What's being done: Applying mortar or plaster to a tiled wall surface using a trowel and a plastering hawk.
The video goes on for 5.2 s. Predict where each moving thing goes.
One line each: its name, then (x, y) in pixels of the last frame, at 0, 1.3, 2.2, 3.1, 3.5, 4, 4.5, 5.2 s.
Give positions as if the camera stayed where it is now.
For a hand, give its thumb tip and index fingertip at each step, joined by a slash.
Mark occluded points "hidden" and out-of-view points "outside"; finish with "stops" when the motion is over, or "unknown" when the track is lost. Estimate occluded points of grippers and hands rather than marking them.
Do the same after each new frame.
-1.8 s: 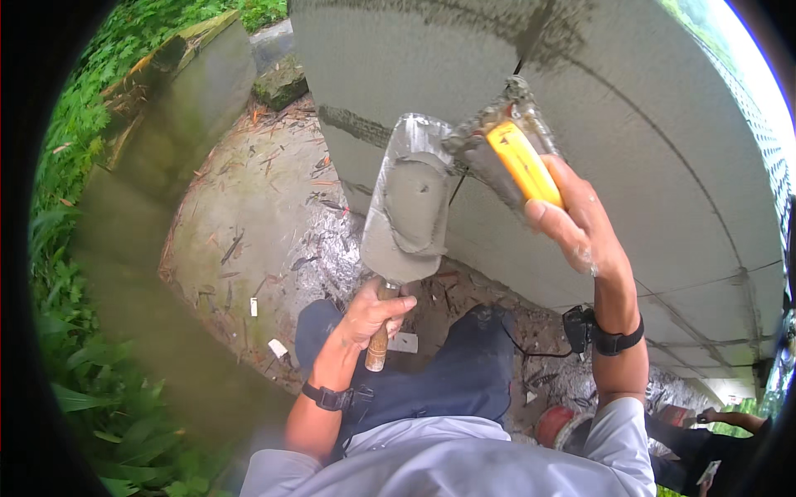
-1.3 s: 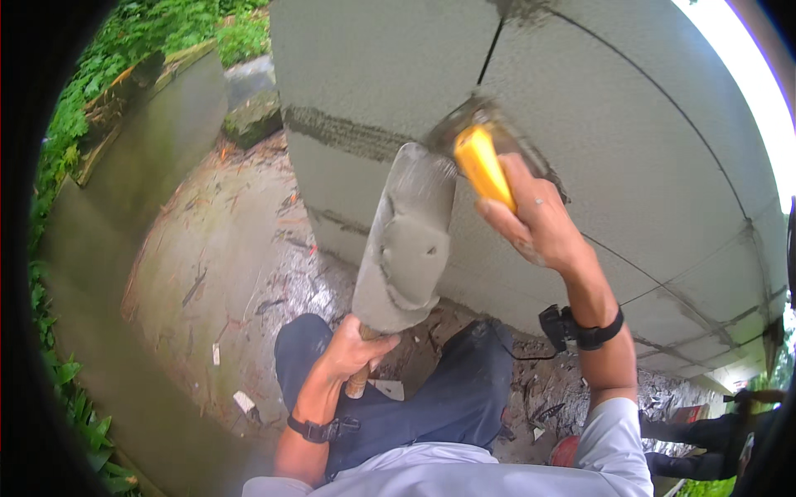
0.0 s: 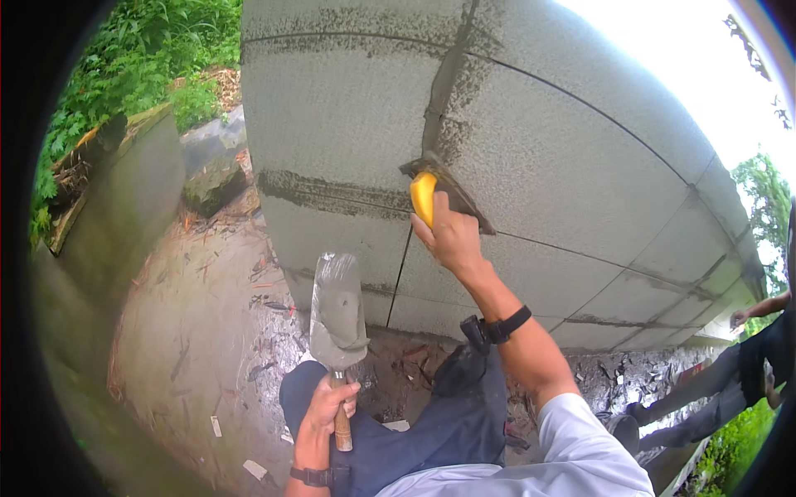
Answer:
metal trowel with wooden handle: (338, 329) (347, 330) (372, 327) (320, 338) (312, 338) (318, 334) (318, 343) (326, 328)
grout float with yellow handle: (442, 195) (454, 161) (466, 221) (421, 237) (414, 276) (504, 161) (412, 278) (425, 299)
left hand: (359, 388)/(350, 383) (363, 390)/(356, 383) (382, 395)/(378, 379) (339, 402)/(332, 393) (332, 400)/(327, 394) (338, 393)/(332, 386) (340, 407)/(334, 397) (345, 391)/(340, 382)
right hand: (420, 214)/(440, 202) (425, 177)/(449, 164) (449, 247)/(459, 238) (401, 247)/(409, 246) (404, 290)/(416, 282) (463, 164)/(489, 162) (390, 292)/(398, 293) (404, 307)/(410, 309)

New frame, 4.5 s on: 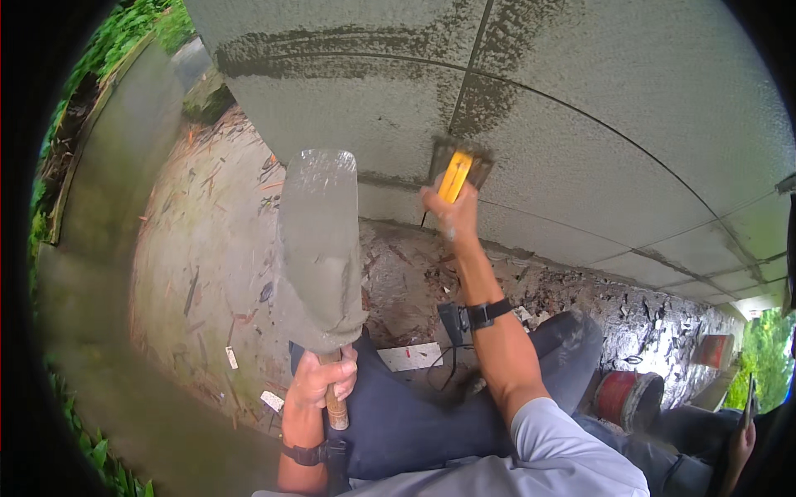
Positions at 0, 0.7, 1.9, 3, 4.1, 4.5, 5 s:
metal trowel with wooden handle: (321, 273) (330, 252) (265, 263) (349, 276) (359, 278) (388, 272) (363, 270)
grout float with yellow handle: (458, 171) (472, 199) (478, 216) (440, 248) (454, 226) (438, 270) (455, 212)
left hand: (352, 367)/(345, 348) (358, 348)/(352, 330) (286, 328)/(279, 314) (366, 327)/(361, 321) (371, 329)/(365, 322) (391, 325)/(385, 318) (377, 324)/(369, 314)
right hand: (424, 190)/(436, 192) (444, 208)/(451, 211) (452, 231)/(459, 231) (430, 267)/(440, 251) (441, 246)/(451, 224) (431, 274)/(440, 279) (439, 235)/(455, 222)

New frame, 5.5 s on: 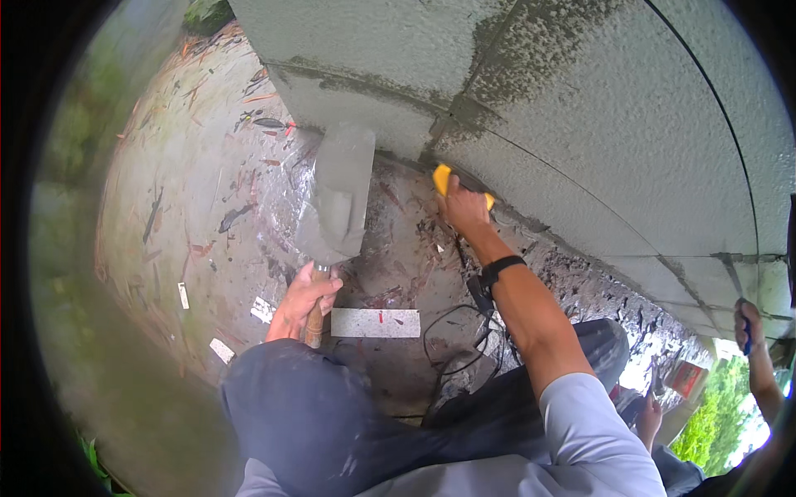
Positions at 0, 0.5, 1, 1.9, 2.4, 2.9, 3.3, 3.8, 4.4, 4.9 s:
metal trowel with wooden handle: (332, 211) (321, 212) (293, 174) (434, 140) (553, 129) (694, 127) (554, 166) (597, 163) (635, 191) (485, 103)
grout float with yellow handle: (460, 184) (441, 196) (476, 150) (751, 211) (723, 258) (725, 316) hidden (719, 297) (753, 298) (770, 263)
left hand: (340, 285)/(333, 272) (331, 282)/(324, 272) (300, 259)/(293, 247) (408, 383)/(399, 342) (508, 343)/(482, 325) (553, 291)/(544, 250) (506, 301)/(491, 273) (554, 356)/(534, 335) (561, 353)/(563, 316) (460, 332)/(456, 302)
right hand: (435, 198)/(452, 185) (436, 213)/(437, 199) (463, 172)/(464, 152) unknown

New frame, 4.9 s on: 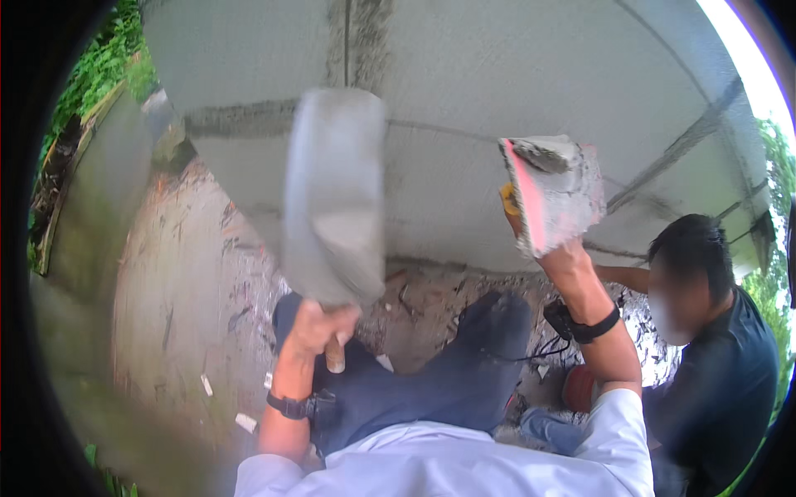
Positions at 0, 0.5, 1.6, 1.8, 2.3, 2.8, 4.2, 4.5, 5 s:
metal trowel with wooden handle: (335, 217) (249, 270) (261, 268) (265, 260) (273, 258) (287, 257) (426, 230) (440, 202) (449, 247)
grout float with yellow handle: (550, 193) (411, 243) (462, 235) (478, 238) (506, 232) (401, 236) (496, 313) (490, 307) (604, 258)
left hand: (356, 312)/(353, 301) (286, 323)/(283, 320) (299, 330)/(293, 323) (302, 328)/(296, 321) (310, 326)/(303, 318) (322, 326)/(316, 322) (431, 307)/(425, 303) (436, 293)/(427, 278) (427, 310)/(428, 292)
right hand: (514, 197)/(513, 176) (405, 266)/(403, 254) (452, 259)/(455, 241) (468, 255)/(473, 238) (491, 256)/(496, 235) (377, 251)/(389, 242) (482, 352)/(486, 314) (474, 335)/(475, 304) (572, 326)/(569, 265)

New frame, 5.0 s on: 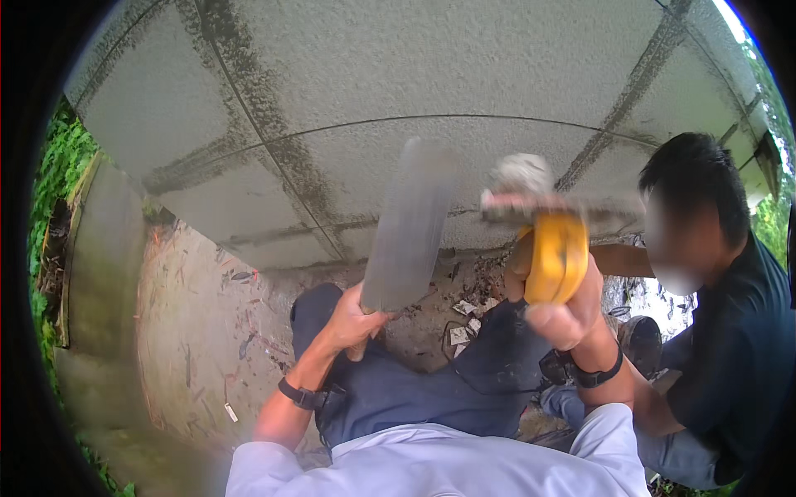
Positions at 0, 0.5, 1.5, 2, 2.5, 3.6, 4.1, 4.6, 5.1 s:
metal trowel with wooden handle: (404, 242) (413, 251) (347, 289) (346, 295) (338, 301) (325, 297) (352, 277) (441, 231) (436, 172)
grout float with yellow handle: (553, 230) (513, 241) (545, 236) (546, 215) (510, 222) (548, 217) (530, 180) (500, 220) (516, 263)
left hand: (393, 313)/(392, 294) (415, 328)/(411, 321) (362, 357)/(359, 351) (367, 362)/(360, 357) (358, 368)/(354, 355) (343, 361)/(337, 358) (364, 347)/(359, 334) (440, 316)/(438, 309) (427, 275)/(419, 268)
right hand: (519, 325)/(508, 247) (534, 228)/(515, 244) (535, 249)/(524, 235) (538, 235)/(539, 218) (505, 236)/(504, 221) (544, 233)/(540, 220) (524, 209)/(524, 189) (550, 199)/(509, 217) (503, 301)/(497, 262)

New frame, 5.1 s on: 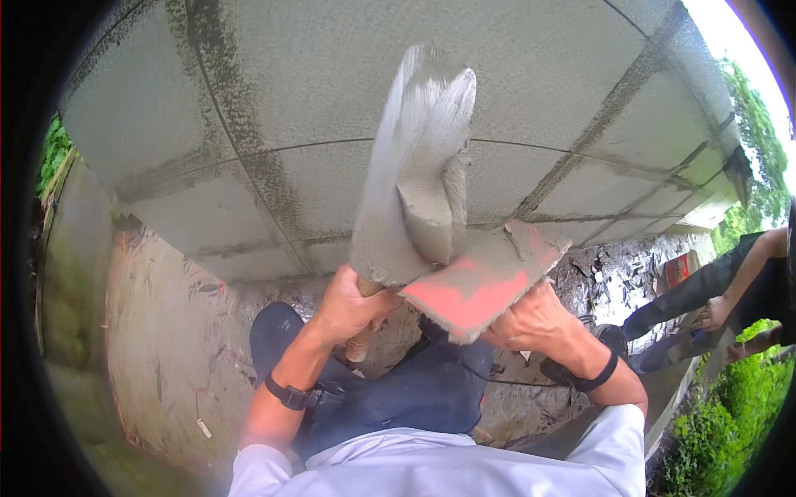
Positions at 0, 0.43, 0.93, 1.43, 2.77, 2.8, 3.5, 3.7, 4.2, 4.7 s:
metal trowel with wooden handle: (408, 193) (461, 259) (365, 273) (389, 289) (288, 293) (284, 295) (307, 279) (327, 304) (271, 264) (214, 296)
grout float with yellow handle: (485, 281) (521, 284) (574, 172) (551, 166) (452, 123) (454, 114) (371, 221) (346, 256) (579, 190) (413, 173)
left hand: (398, 293)/(391, 286) (372, 288)/(367, 269) (323, 321)/(313, 306) (353, 339)/(339, 330) (300, 363)/(298, 350) (298, 364)/(296, 351) (317, 367)/(314, 352) (342, 375)/(341, 360) (292, 354)/(290, 339) (248, 371)/(244, 359)
right hand: (473, 317)/(467, 281) (496, 300)/(495, 263) (560, 192)/(569, 170) (546, 186)/(552, 169) (437, 160)/(449, 139) (437, 155)/(450, 134) (392, 214)/(371, 196) (371, 230)/(353, 256) (604, 181)/(589, 175) (459, 157)/(435, 152)

